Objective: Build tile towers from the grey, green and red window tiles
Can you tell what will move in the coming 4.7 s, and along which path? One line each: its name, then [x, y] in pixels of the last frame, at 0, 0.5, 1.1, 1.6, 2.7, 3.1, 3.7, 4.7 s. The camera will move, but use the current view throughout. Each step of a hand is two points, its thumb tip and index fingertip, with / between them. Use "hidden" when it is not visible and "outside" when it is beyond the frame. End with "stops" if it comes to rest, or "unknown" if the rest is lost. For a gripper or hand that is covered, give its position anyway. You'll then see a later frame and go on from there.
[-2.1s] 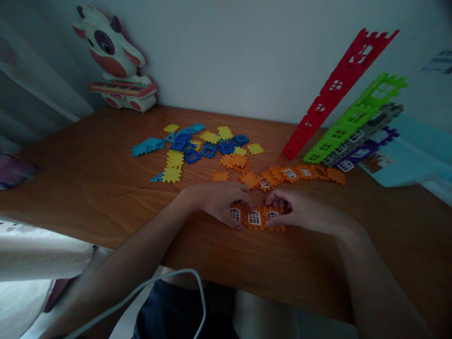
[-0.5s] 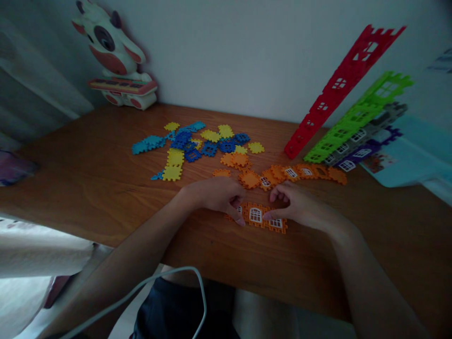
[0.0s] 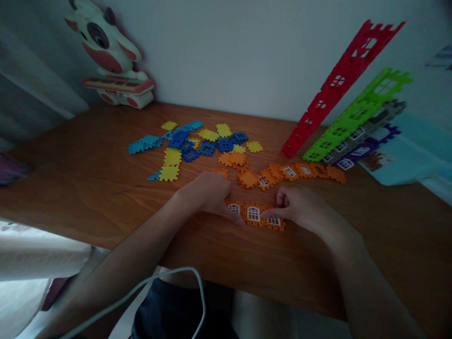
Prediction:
orange tile with white window: [263, 181] [263, 181] [263, 181] [263, 181] [263, 181] [263, 181] [251, 194] [244, 192]
orange tile with white window: [290, 171] [290, 171] [290, 171] [290, 171] [290, 171] [291, 176] [289, 173] [268, 188]
left hand: [241, 221]/[221, 202] [245, 221]/[220, 205] [248, 210]/[220, 204] [250, 204]/[222, 202] [258, 199]/[252, 185] [255, 195]/[250, 176] [255, 201]/[255, 190] [250, 190]/[260, 186]
right hand: [262, 212]/[280, 207] [261, 213]/[281, 214] [260, 213]/[279, 212] [260, 213]/[279, 212] [282, 179]/[288, 176] [286, 180]/[286, 174] [285, 173]/[283, 171] [268, 175]/[270, 181]

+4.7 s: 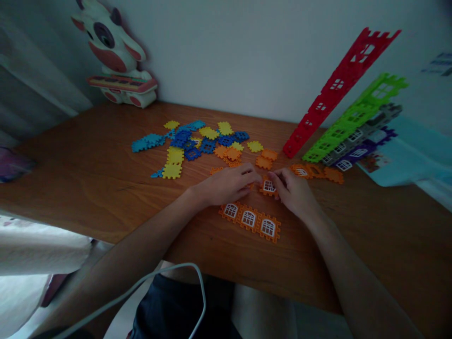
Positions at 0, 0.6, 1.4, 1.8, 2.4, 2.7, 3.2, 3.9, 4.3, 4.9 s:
orange tile with white window: [245, 189] [255, 200] [253, 197] stops
orange tile with white window: [268, 186] [268, 190] [272, 191] [271, 192] [272, 192] [271, 193] [270, 193] [269, 193] [265, 195] [265, 196]
left hand: [250, 189]/[260, 185] [256, 211]/[253, 207] [253, 205]/[253, 200] [251, 213]/[254, 203] [249, 208]/[254, 197] [248, 207]/[253, 197] [248, 208]/[253, 195] [248, 210]/[253, 195] [247, 211]/[253, 194] [248, 214]/[250, 198]
right hand: [268, 174]/[270, 180] [264, 181]/[272, 183] [262, 188]/[259, 185] [263, 194]/[258, 191] [256, 204]/[260, 191] [253, 209]/[257, 190] [254, 208]/[255, 191] [254, 211]/[255, 191] stops

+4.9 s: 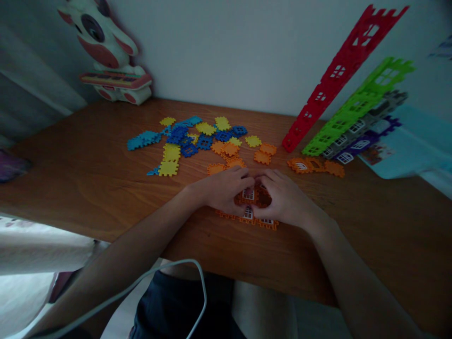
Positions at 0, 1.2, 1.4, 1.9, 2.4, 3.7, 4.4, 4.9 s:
left hand: [246, 210]/[248, 193] [240, 203]/[245, 185] [241, 203]/[246, 185] [243, 203]/[248, 186] [244, 202]/[250, 187] [244, 204]/[252, 185] [244, 204]/[256, 184] [244, 204]/[256, 189]
right hand: [249, 207]/[253, 189] [265, 181]/[268, 175] [267, 179]/[270, 179] [270, 181]/[270, 181] [260, 188]/[270, 186] [267, 196]/[273, 188] [264, 189]/[268, 188] [261, 188]/[265, 187]

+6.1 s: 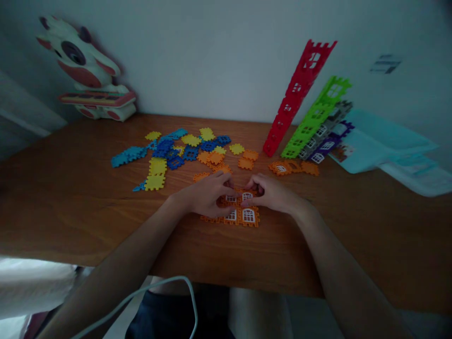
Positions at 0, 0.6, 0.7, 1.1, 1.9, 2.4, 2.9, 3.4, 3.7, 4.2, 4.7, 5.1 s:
orange three-window tile strip: [230, 215] [236, 218] [238, 223] [244, 225] stops
orange tile with white window: [231, 198] [239, 201] [242, 204] stops
orange tile with white window: [247, 198] [259, 207] stops
orange tile with white window: [280, 169] [282, 166] [278, 167] [276, 169] [282, 171] [262, 176] [241, 182] [230, 198] [228, 200] [228, 203] stops
orange tile with white window: hidden hidden hidden hidden [238, 174] [227, 176] stops
left hand: [235, 210]/[239, 201] [249, 209]/[254, 202] [251, 210]/[255, 202] [255, 206]/[256, 198] [228, 186]/[237, 182] [231, 181]/[234, 174] [240, 181]/[234, 185] [231, 189]/[228, 194] [231, 196]/[229, 194] [231, 209]/[226, 198] [232, 213]/[228, 198] [235, 216]/[228, 200]
right hand: [241, 204]/[247, 192] [276, 165]/[279, 159] [275, 167]/[276, 164] [271, 168]/[269, 167] [278, 169]/[277, 173] [251, 179]/[257, 162] [236, 192]/[238, 170] [233, 194]/[226, 186] [233, 195]/[229, 192] [232, 197]/[230, 194] [230, 203]/[231, 194] [230, 206]/[231, 195]

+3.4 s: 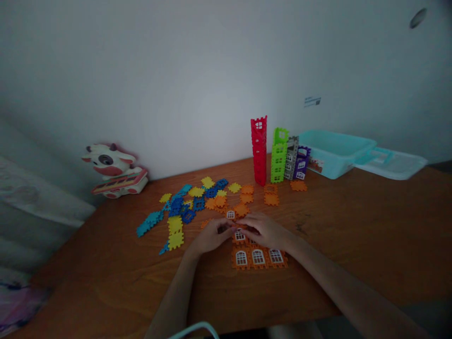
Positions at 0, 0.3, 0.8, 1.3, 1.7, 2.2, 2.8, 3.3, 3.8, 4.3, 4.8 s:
orange tile with white window: [230, 215] [230, 215] [230, 215] [230, 215] [230, 215] [230, 215] [230, 215] [230, 215] [230, 217] [229, 220] [240, 220]
left hand: [238, 228]/[237, 232] [239, 233]/[238, 232] [243, 246]/[237, 236] [245, 249]/[239, 236] [248, 251]/[239, 237] [248, 253]/[238, 236] [245, 230]/[238, 237] [247, 232]/[244, 236] [237, 225]/[235, 221] [234, 223]/[231, 213] [246, 228]/[238, 212]
right hand: [240, 231]/[234, 226] [241, 232]/[238, 230] [241, 234]/[239, 231] [241, 240]/[239, 231] [241, 243]/[240, 232] [242, 245]/[241, 232] [249, 221]/[249, 223] [248, 221]/[249, 224] [250, 220]/[247, 217] [248, 220]/[244, 218] [244, 216]/[242, 211]

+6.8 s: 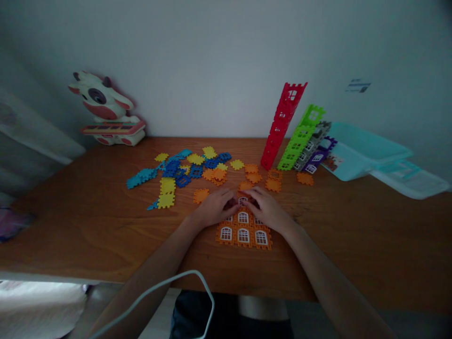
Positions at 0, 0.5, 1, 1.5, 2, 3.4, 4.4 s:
orange open-frame tile: [275, 175] [275, 175] [275, 175] [275, 175] [275, 175] [279, 183] [263, 191]
plain orange tile: [201, 196] [201, 196] [201, 196] [201, 196] [201, 196] [215, 189] [221, 194]
left hand: [239, 205]/[235, 205] [240, 205]/[235, 204] [239, 207]/[239, 202] [248, 253]/[256, 205] [233, 196]/[230, 187] [220, 192]/[219, 183] [224, 185]/[221, 179]
right hand: [244, 202]/[238, 193] [242, 203]/[238, 196] [245, 206]/[242, 195] [244, 211]/[244, 202] [267, 182]/[266, 174] [275, 182]/[275, 178] [259, 187]/[259, 182]

